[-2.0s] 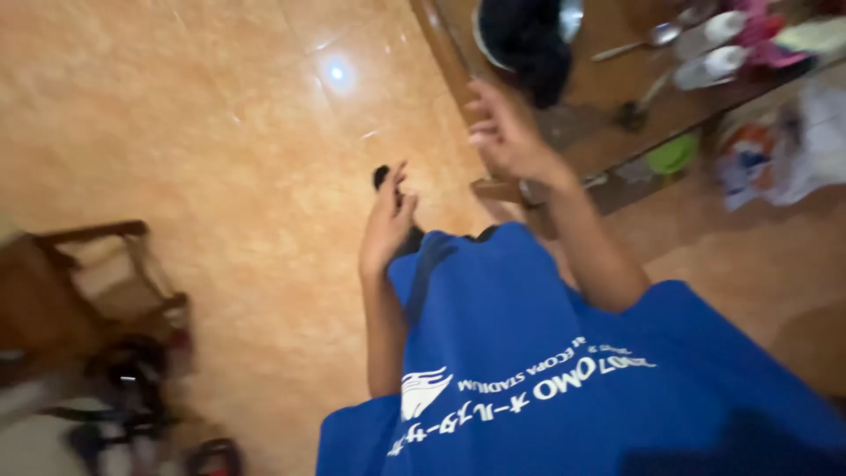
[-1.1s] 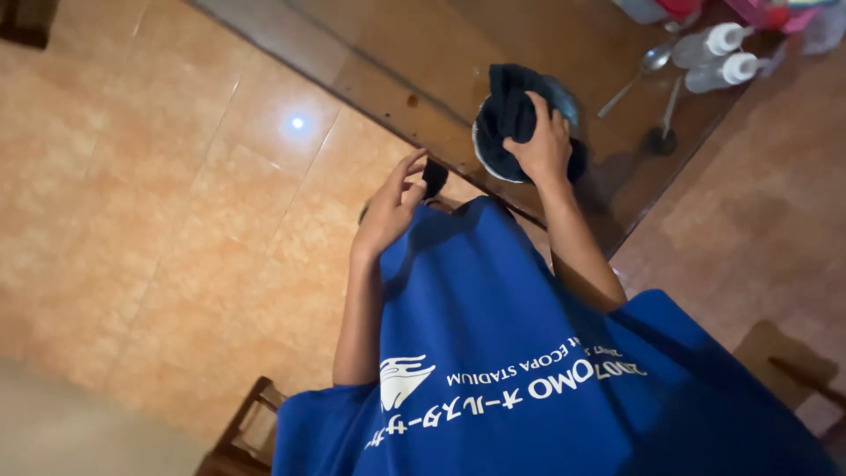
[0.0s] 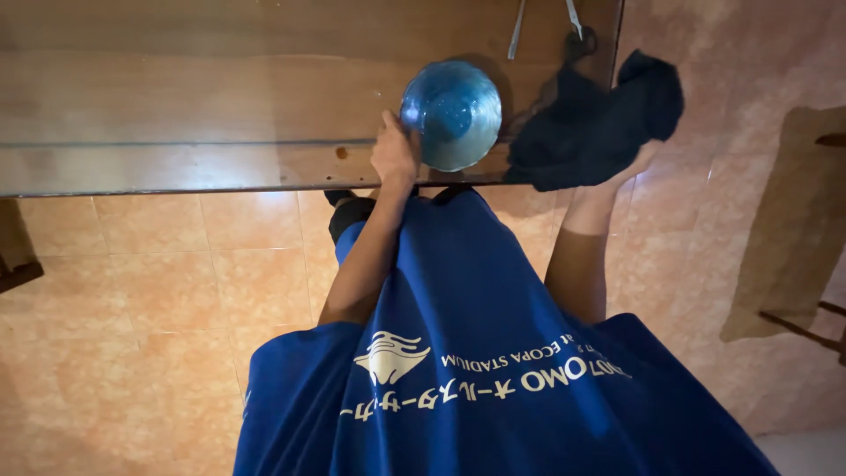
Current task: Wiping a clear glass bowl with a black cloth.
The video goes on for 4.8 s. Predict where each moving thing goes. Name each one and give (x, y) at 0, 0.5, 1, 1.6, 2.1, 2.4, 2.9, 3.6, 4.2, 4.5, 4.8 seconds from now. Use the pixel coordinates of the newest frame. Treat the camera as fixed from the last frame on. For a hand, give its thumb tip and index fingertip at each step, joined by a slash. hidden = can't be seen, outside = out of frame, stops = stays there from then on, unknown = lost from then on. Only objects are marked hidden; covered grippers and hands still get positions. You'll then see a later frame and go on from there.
black cloth: (595, 126) (578, 129) (548, 136) (588, 61) (419, 34) (420, 38) (389, 117) (419, 1) (484, 67) (560, 84) (675, 138)
clear glass bowl: (451, 115) (441, 113) (449, 118) (424, 107) (387, 118) (378, 120) (337, 90) (340, 99) (384, 95) (439, 101) (491, 136)
left hand: (415, 128)/(395, 122) (403, 128)/(389, 128) (405, 147)/(398, 149) (423, 186)/(384, 107) (394, 194)/(379, 144) (387, 200)/(366, 145) (369, 185)/(313, 126) (372, 185)/(289, 100) (401, 168)/(353, 89) (430, 164)/(418, 86) (499, 174)/(513, 135)
right hand: (656, 124)/(645, 82) (626, 126)/(620, 85) (577, 133)/(588, 88) (605, 96)/(625, 36) (400, 63)/(406, 7) (398, 66)/(402, 9) (373, 179)/(349, 160) (369, 42)/outside (444, 125)/(455, 61) (493, 127)/(531, 76) (585, 154)/(644, 125)

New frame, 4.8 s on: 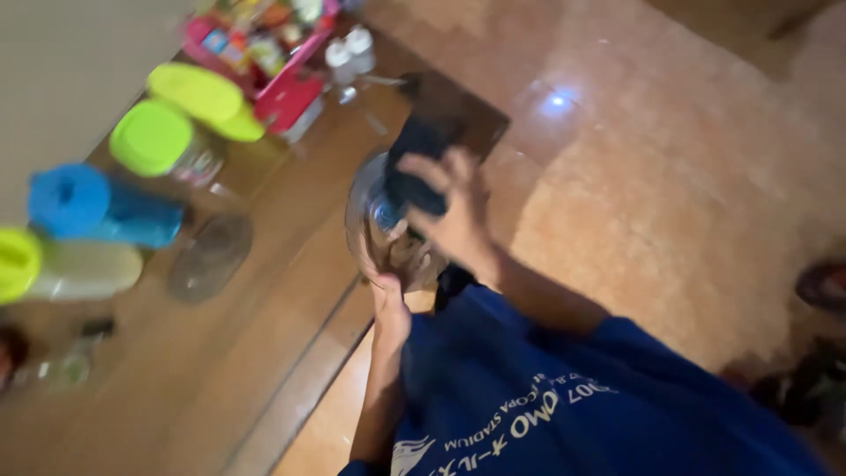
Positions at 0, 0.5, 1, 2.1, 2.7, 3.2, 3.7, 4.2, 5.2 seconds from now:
black cloth: (420, 159) (492, 206) (466, 127) (363, 166) (344, 199) (376, 170) (359, 226) (366, 185) (297, 250)
clear glass bowl: (399, 219) (475, 197) (448, 175) (381, 241) (320, 261) (253, 314) (327, 271) (304, 250) (308, 246)
left hand: (381, 279)/(382, 232) (447, 239)/(438, 198) (439, 234)/(411, 186) (386, 295)/(351, 260) (325, 335)/(294, 289) (264, 403)/(230, 358) (301, 379)/(268, 323) (288, 332)/(265, 282) (318, 320)/(273, 293)
right hand: (408, 210)/(408, 165) (497, 247)/(482, 211) (467, 147)/(480, 100) (379, 206)/(364, 169) (358, 250)/(321, 216) (364, 184)/(354, 152) (363, 222)/(341, 184) (365, 210)/(373, 170) (337, 306)/(299, 277)

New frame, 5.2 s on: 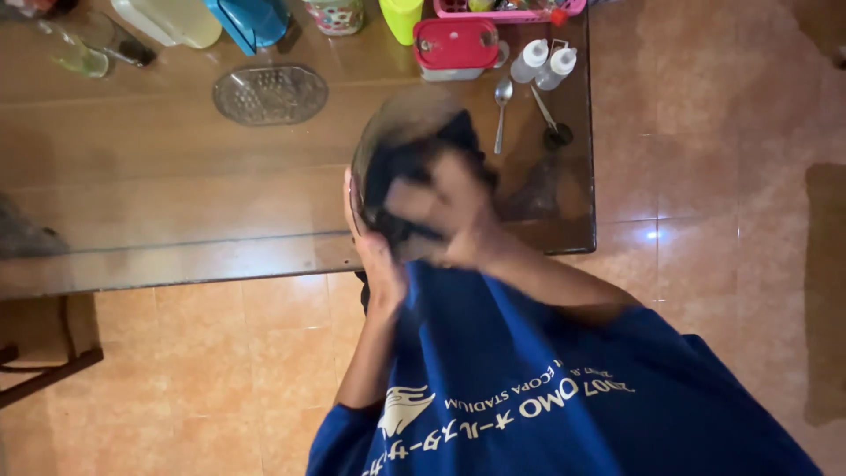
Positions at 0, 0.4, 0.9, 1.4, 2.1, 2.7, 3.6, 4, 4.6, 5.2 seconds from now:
black cloth: (416, 172) (439, 208) (411, 155) (412, 173) (390, 214) (387, 229) (485, 185) (474, 205) (413, 221) (405, 214)
clear glass bowl: (415, 172) (427, 176) (401, 167) (355, 169) (389, 182) (399, 190) (351, 175) (393, 188) (418, 202) (403, 183)
left hand: (373, 240)/(346, 178) (379, 250)/(355, 181) (364, 240)/(336, 174) (315, 250)/(285, 186) (343, 254)/(326, 189) (345, 252)/(337, 183) (303, 262)/(274, 207) (343, 284)/(319, 210) (348, 246)/(366, 176) (326, 219)/(349, 162)
right hand: (399, 244)/(399, 196) (434, 255)/(412, 228) (429, 165)/(431, 122) (430, 187)/(418, 157) (394, 225)/(379, 190) (387, 251)/(358, 217) (485, 168)/(503, 139) (472, 187)/(482, 148) (410, 232)/(395, 202) (393, 232)/(379, 201)

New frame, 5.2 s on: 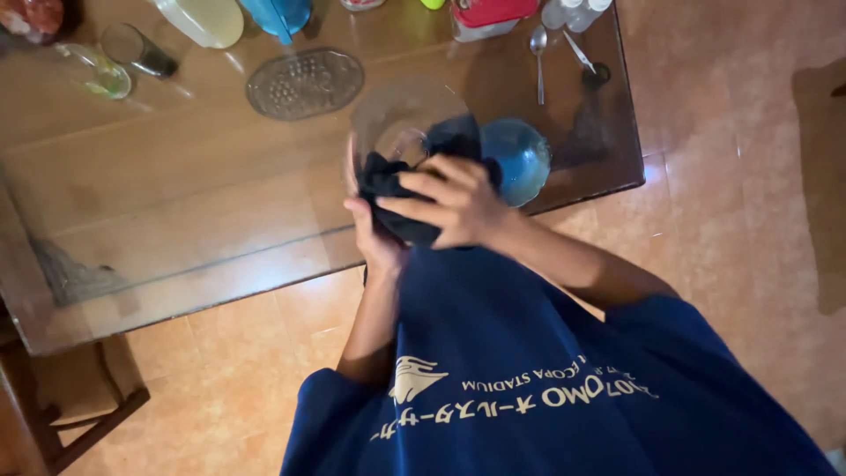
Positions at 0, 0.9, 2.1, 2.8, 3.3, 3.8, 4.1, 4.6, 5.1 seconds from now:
black cloth: (420, 185) (455, 168) (405, 205) (530, 212) (460, 198) (473, 138) (478, 127) (481, 164) (505, 178)
clear glass bowl: (412, 156) (405, 175) (376, 172) (475, 172) (461, 171) (462, 181) (462, 170) (406, 146) (425, 159)
left hand: (342, 200)/(353, 143) (349, 222)/(349, 164) (312, 193)/(318, 149) (375, 206)/(407, 183) (405, 196)/(418, 193) (412, 193)/(426, 193) (408, 190)/(425, 191) (345, 220)/(356, 197) (335, 142)/(355, 147)
right hand: (410, 206)/(393, 176) (447, 171)/(439, 149) (405, 239)/(378, 207) (543, 182)/(520, 152) (447, 219)/(442, 193) (483, 155)/(457, 130) (484, 111)/(475, 79) (499, 133)/(497, 98) (510, 158)/(508, 115)

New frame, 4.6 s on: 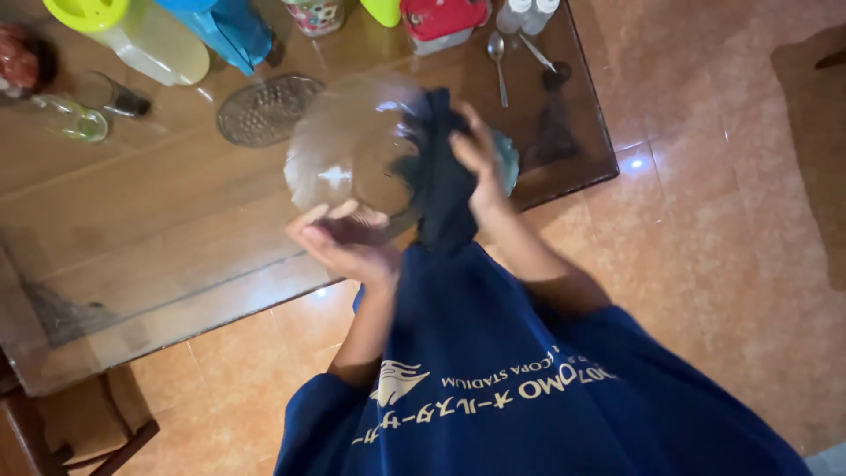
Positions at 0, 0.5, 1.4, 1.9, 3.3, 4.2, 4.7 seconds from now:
black cloth: (443, 169) (468, 181) (438, 188) (497, 134) (373, 128) (379, 96) (452, 183)
clear glass bowl: (364, 159) (384, 169) (373, 130) (330, 144) (365, 184) (364, 184) (370, 166)
left hand: (306, 234)/(318, 212) (290, 161)/(315, 164) (314, 241)/(347, 210) (257, 222)/(303, 182) (292, 228)/(322, 192) (283, 243)/(334, 214) (319, 301)/(347, 251)
right hand: (455, 138)/(452, 106) (469, 161)/(464, 121) (470, 155)/(455, 142) (521, 104)/(537, 84) (402, 151)/(391, 154) (381, 103)/(370, 65) (453, 165)/(414, 145)

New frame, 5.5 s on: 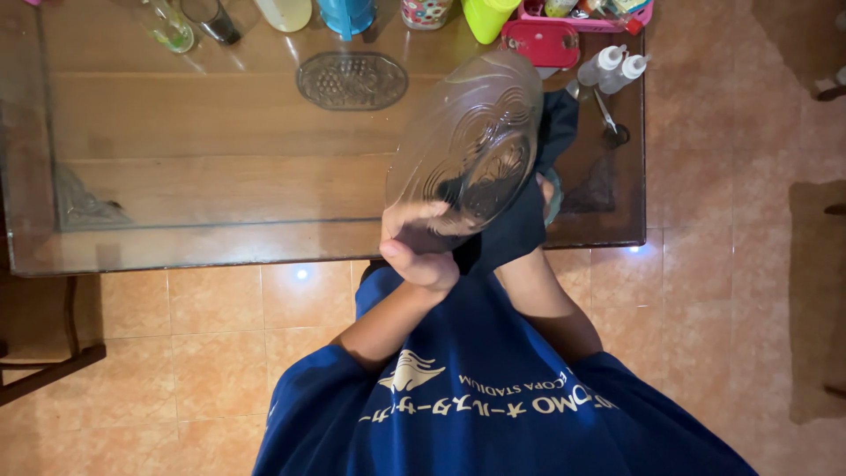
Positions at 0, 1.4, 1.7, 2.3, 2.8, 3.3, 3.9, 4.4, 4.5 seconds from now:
black cloth: (516, 192) (532, 192) (534, 190) (550, 111) (438, 132) (480, 105) (454, 100) (502, 151) (507, 151)
clear glass bowl: (465, 148) (466, 155) (472, 158) (450, 143) (417, 143) (421, 134) (437, 170) (436, 115) (439, 134)
left hand: (384, 250)/(434, 209) (419, 169)/(405, 183) (427, 178)/(409, 187) (382, 168)/(415, 132) (370, 170)/(390, 139) (354, 176)/(369, 142) (367, 187)/(389, 160) (372, 195)/(376, 149) (353, 163)/(378, 124)
right hand: (541, 164)/(493, 146) (545, 193)/(517, 146) (546, 195)/(533, 138) (519, 128)/(569, 108) (436, 204)/(440, 160) (466, 148)/(475, 107) (471, 112)/(478, 63) (522, 157)/(486, 135) (534, 160)/(522, 131)

